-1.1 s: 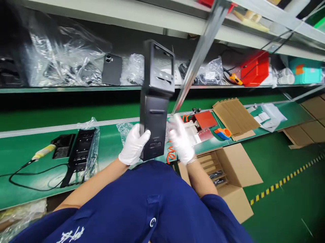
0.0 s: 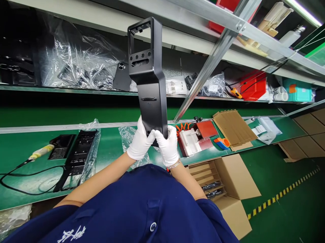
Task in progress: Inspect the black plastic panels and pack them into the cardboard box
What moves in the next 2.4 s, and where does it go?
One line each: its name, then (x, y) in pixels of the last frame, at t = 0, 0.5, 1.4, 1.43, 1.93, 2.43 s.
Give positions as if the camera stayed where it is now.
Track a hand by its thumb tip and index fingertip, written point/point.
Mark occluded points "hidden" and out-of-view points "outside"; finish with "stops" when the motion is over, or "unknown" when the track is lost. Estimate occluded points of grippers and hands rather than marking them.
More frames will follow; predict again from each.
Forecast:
long black plastic panel: (150, 84) (155, 86) (142, 92) (142, 92) (144, 89) (155, 91)
left hand: (157, 130)/(147, 113) (158, 132)/(153, 116) (148, 124)/(143, 125) (148, 125)/(143, 125) (150, 124)/(143, 123) (160, 130)/(150, 113)
right hand: (156, 131)/(163, 130) (159, 132)/(164, 130) (155, 129)/(152, 124) (156, 129)/(153, 124) (157, 131)/(154, 120) (161, 129)/(166, 119)

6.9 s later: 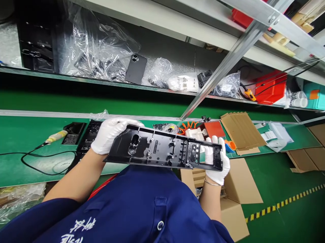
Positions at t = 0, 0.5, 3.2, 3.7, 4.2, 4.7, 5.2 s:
long black plastic panel: (164, 148) (163, 149) (134, 156) (139, 151) (153, 152) (154, 155) (154, 158)
right hand: (219, 151)/(222, 140) (221, 152)/(220, 142) (212, 154)/(210, 141) (208, 150)/(208, 141) (206, 149)/(204, 141) (202, 149)/(201, 142) (198, 149)/(196, 142)

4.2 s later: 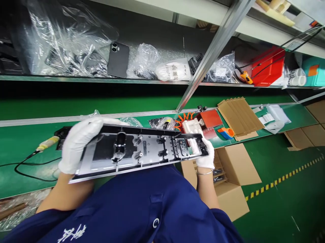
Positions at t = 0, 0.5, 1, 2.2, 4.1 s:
long black plastic panel: (145, 148) (147, 152) (146, 155) (145, 140) (159, 158)
left hand: (100, 121)/(113, 123) (111, 123)/(127, 127) (111, 125)/(128, 129) unknown
right hand: (202, 139)/(200, 131) (198, 139)/(197, 133) (194, 139)/(191, 133) (170, 153)/(170, 149) (210, 143)/(204, 136)

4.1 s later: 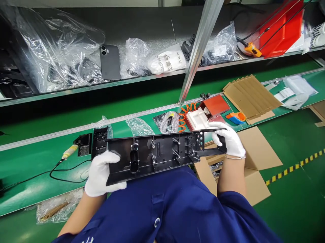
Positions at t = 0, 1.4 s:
long black plastic panel: (162, 153) (171, 136)
left hand: (125, 184)/(119, 161) (142, 128)/(144, 125)
right hand: (215, 132)/(208, 125) (199, 150)/(201, 155)

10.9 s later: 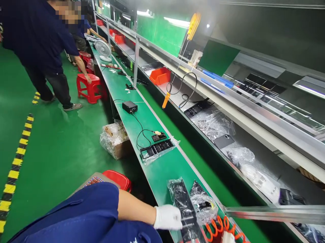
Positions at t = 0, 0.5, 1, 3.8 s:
long black plastic panel: hidden (184, 182) (217, 186) outside
clear plastic bag: hidden (185, 179) (220, 183) outside

